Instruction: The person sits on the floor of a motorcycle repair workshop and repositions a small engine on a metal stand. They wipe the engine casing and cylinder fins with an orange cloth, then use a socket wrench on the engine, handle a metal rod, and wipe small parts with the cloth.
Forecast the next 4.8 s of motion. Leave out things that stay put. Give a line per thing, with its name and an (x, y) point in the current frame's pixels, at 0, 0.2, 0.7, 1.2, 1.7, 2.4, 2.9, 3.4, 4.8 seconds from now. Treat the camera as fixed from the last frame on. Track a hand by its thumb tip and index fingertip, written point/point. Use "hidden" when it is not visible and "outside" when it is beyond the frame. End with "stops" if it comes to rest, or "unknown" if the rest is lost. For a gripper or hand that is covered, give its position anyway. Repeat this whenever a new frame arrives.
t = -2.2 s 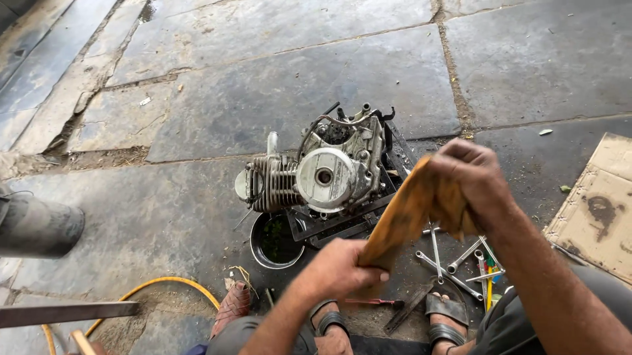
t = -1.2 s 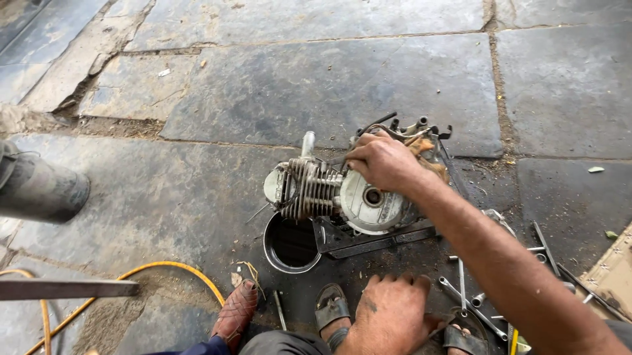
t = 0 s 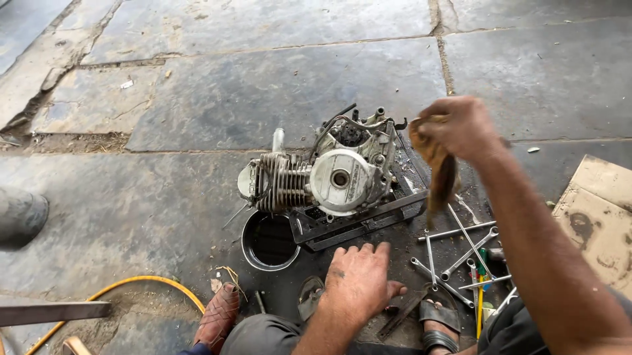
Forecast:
orange cloth: (436, 163) (415, 190) (387, 189) (390, 190) (389, 177) (389, 172) (385, 180) (421, 155) (398, 191)
right hand: (423, 128)/(420, 121) (368, 150)/(361, 150) (370, 128)/(373, 137) (375, 130)/(375, 137) (361, 150)/(358, 151) (356, 147)/(356, 152) (344, 144)/(345, 148) (437, 99)/(436, 100) (403, 156)/(404, 161)

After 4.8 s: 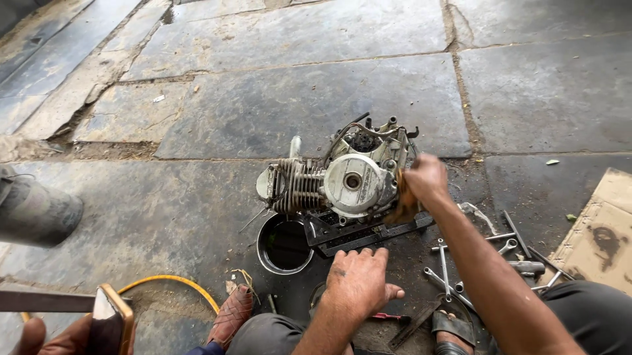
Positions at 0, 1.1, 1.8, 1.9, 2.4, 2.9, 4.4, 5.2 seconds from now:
orange cloth: (406, 197) (400, 212) (408, 192) (403, 185) (398, 190) (412, 195) (402, 173) (401, 176)
left hand: (405, 300)/(378, 263) (397, 305)/(375, 271) (398, 306)/(376, 268) (398, 305)/(374, 268) (409, 309)/(387, 271) (411, 308)/(389, 270) (408, 312)/(393, 265) (409, 311)/(394, 260)
right hand: (411, 163)/(412, 168) (388, 174)/(389, 171) (418, 160)/(409, 152) (411, 151)/(401, 142) (395, 145)/(389, 141) (425, 173)/(412, 169) (404, 163)/(391, 146) (395, 156)/(394, 148)

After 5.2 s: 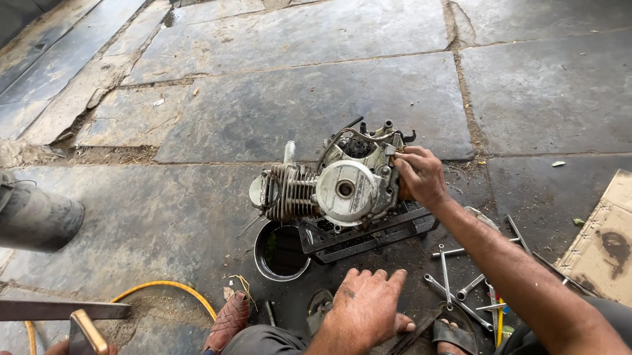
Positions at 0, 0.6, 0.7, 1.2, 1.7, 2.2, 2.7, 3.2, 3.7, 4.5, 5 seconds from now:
orange cloth: (404, 185) (409, 182) (407, 184) (405, 185) (411, 194) (432, 183) (399, 190) (412, 194) (407, 198) (393, 182) (404, 174)
left hand: (412, 333)/(396, 276) (411, 332)/(395, 272) (411, 332)/(395, 271) (411, 330)/(394, 271) (413, 329)/(394, 270) (417, 326)/(398, 269) (412, 320)/(393, 265) (412, 321)/(393, 269) (410, 324)/(389, 271) (399, 319)/(381, 263) (397, 320)/(379, 263)
right hand: (397, 164)/(396, 156) (403, 136)/(404, 138) (407, 149)/(400, 144) (405, 155)/(402, 150) (405, 143)/(405, 139) (396, 162)/(390, 161) (397, 149)/(395, 145) (400, 163)/(389, 161) (401, 161)/(397, 158) (395, 183)/(387, 178) (402, 181)/(397, 173)

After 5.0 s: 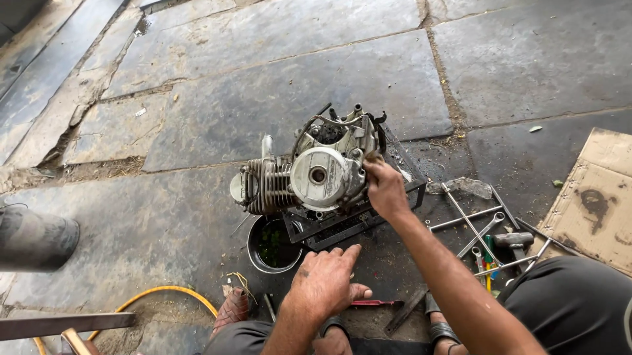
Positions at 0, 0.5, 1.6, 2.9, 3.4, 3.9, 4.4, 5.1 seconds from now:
orange cloth: (372, 161) (389, 184) (381, 181) (394, 180) (390, 191) (392, 188) stops
right hand: (371, 168)/(366, 160) (391, 159)/(382, 147) (377, 184)/(376, 182) (373, 190)/(370, 186) (404, 188)/(395, 186) (367, 195)/(366, 192) stops

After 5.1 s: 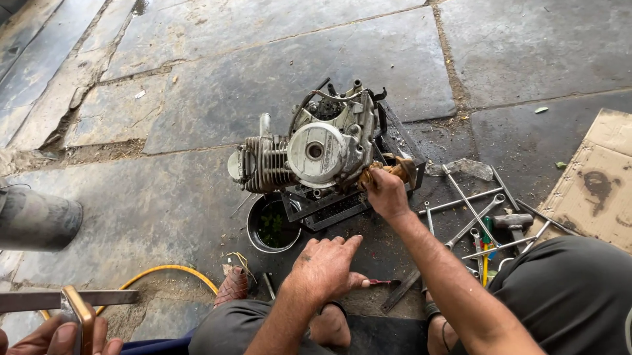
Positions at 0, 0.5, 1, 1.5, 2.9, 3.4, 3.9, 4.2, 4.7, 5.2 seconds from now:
orange cloth: (393, 170) (425, 156) (480, 178) (362, 245) (365, 256) stops
T-handle socket wrench: (462, 200) (462, 200) (462, 200) (462, 200) (462, 200) (458, 176) (492, 177) (489, 168) (376, 270) (325, 240)
left hand: (368, 289)/(355, 238) (375, 293)/(363, 241) (370, 288)/(352, 242) (355, 281)/(339, 234) (362, 292)/(351, 239) (362, 297)/(354, 241) (376, 322)/(366, 273) (380, 286)/(363, 230) (362, 264)/(420, 254) (380, 216)/(435, 240)
right hand: (365, 174)/(367, 174) (463, 153)/(467, 151) (497, 140)/(488, 147) (359, 275)/(364, 276) (433, 214)/(426, 203) (443, 192)/(442, 190) (541, 169)/(541, 165) (539, 100)/(524, 95) (418, 142)/(410, 144) (393, 277)/(391, 245)

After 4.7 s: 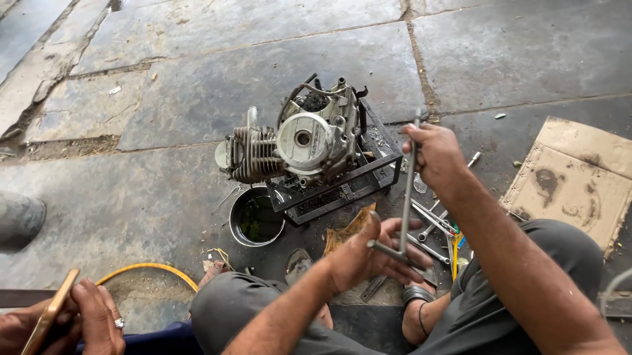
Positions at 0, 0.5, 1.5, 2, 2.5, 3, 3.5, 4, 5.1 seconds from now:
T-handle socket wrench: (410, 187) (375, 163) (316, 133) (294, 161) (315, 140) (311, 134) (322, 135) (333, 129) (380, 136)
left hand: (376, 216)/(417, 221) (385, 184)/(429, 210) (296, 162)/(290, 158) (319, 178)/(310, 168) (374, 161)/(331, 109) (387, 161)/(343, 134) (387, 159)/(343, 116) (376, 159)/(334, 110) (340, 193)/(315, 170)
right hand: (413, 128)/(405, 131) (394, 241)/(391, 214) (366, 123)/(369, 128) (363, 134)/(364, 140) (343, 141)/(354, 130) (314, 138)/(362, 129) (319, 132)/(358, 125) (328, 123)/(355, 122) (411, 108)/(427, 113)

